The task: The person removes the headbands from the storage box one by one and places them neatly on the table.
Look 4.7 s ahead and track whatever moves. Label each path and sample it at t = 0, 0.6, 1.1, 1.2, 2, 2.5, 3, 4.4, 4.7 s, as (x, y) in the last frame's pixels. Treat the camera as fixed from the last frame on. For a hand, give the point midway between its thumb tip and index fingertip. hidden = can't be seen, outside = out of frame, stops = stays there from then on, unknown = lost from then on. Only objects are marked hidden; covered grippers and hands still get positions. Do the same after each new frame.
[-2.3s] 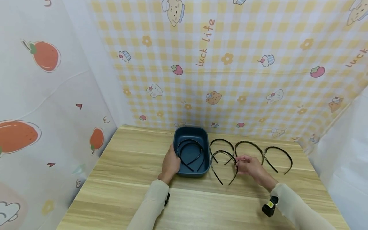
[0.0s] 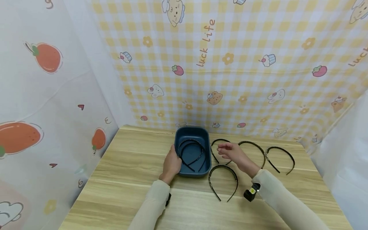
black toothed headband: (192, 156) (192, 156) (192, 156) (192, 156) (188, 157) (188, 157) (191, 156) (203, 150) (214, 150)
right hand: (218, 148) (199, 142) (194, 143) (193, 143) (193, 150) (193, 150) (198, 147) (215, 144) (225, 145)

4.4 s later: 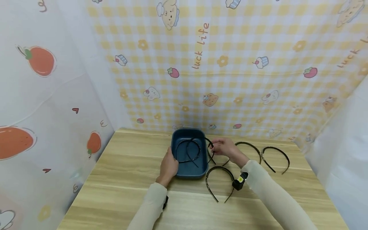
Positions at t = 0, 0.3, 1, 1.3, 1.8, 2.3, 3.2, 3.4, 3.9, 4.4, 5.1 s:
black toothed headband: (200, 151) (210, 151) (233, 164) (239, 168) (245, 176) (251, 180) (251, 184) stops
right hand: (211, 145) (221, 146) (244, 159) (249, 164) (255, 173) (262, 179) (264, 183) (265, 184) (265, 184) (265, 185) (252, 165)

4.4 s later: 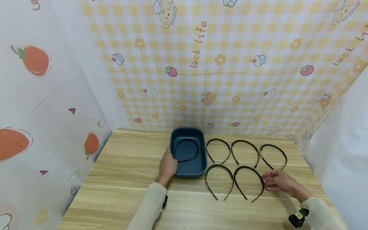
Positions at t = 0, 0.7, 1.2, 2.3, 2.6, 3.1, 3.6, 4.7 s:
black toothed headband: (186, 150) (186, 150) (186, 150) (184, 146) (184, 145) (184, 143) (184, 144) (189, 143)
right hand: (263, 182) (250, 163) (212, 148) (191, 145) (191, 143) (189, 142) (189, 142) (200, 142)

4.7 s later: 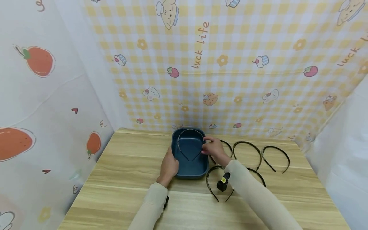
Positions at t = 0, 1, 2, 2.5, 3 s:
black toothed headband: (191, 144) (220, 150) (248, 162) (264, 171) (279, 184)
right hand: (201, 143) (229, 149) (261, 163) (277, 172) (289, 187)

